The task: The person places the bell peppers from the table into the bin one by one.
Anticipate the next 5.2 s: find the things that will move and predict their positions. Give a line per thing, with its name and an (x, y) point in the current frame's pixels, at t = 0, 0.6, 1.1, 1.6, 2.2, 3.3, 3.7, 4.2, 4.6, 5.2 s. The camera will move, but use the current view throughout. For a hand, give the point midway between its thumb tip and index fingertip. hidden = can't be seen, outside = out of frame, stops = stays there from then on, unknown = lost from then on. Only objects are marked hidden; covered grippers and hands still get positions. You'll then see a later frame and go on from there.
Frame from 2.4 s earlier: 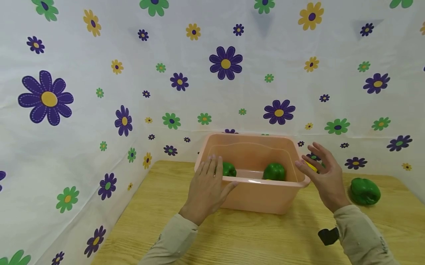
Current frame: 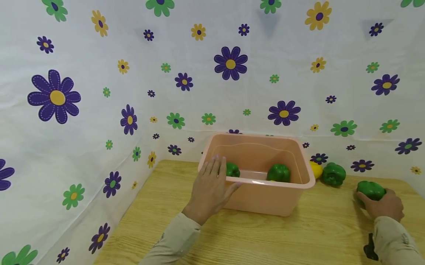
green bell pepper: (370, 191) (373, 166) (354, 145) (324, 143) (309, 151) (308, 151) (307, 151) (305, 152) (250, 172) (250, 172)
right hand: (358, 188) (360, 164) (341, 145) (315, 145) (302, 153) (302, 153) (301, 152) (301, 153) (300, 152) (311, 144)

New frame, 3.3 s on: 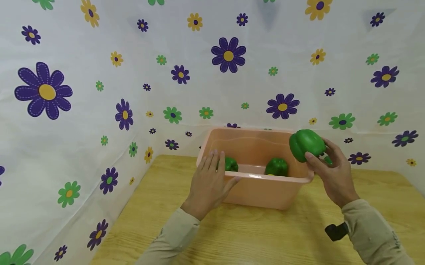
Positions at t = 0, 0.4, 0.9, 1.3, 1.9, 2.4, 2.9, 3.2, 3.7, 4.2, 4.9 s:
green bell pepper: (307, 145) (306, 145) (304, 146) (249, 167) stops
green bell pepper: (328, 160) (328, 160) (328, 160) (328, 160) (328, 160) (328, 160) (328, 160) (319, 161) (319, 160) (321, 161) (330, 154)
right hand: (300, 146) (300, 146) (299, 146) (298, 146) (310, 137) (329, 135) (324, 151) (323, 157) (323, 163) (323, 164) (331, 155)

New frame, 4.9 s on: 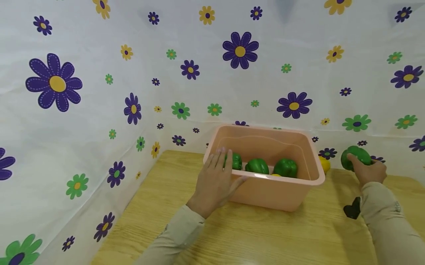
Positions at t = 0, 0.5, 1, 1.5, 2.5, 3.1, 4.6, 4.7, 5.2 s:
green bell pepper: (355, 158) (369, 141) (351, 129) (324, 137) (321, 142) (320, 143) (283, 175) stops
right hand: (343, 157) (353, 140) (338, 130) (314, 140) (312, 145) (313, 145) (327, 129) (329, 128) (320, 145)

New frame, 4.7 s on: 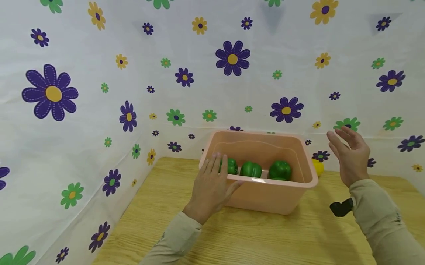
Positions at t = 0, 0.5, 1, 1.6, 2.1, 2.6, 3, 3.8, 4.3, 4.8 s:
yellow bell pepper: (317, 167) (317, 167) (317, 167) (317, 166) (317, 166) (319, 168) (324, 163) (326, 137) (311, 140) (305, 145)
right hand: (320, 131) (313, 148) (308, 164) (308, 166) (307, 166) (308, 166) (316, 161) (321, 136) (307, 139) (301, 145)

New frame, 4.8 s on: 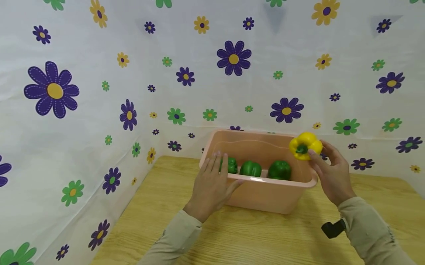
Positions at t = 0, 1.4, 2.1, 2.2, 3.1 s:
yellow bell pepper: (305, 146) (295, 155) (270, 170) stops
left hand: (227, 165) (226, 165) (223, 157) (219, 149) (223, 148)
right hand: (301, 145) (301, 145) (301, 139) (296, 141) (298, 155)

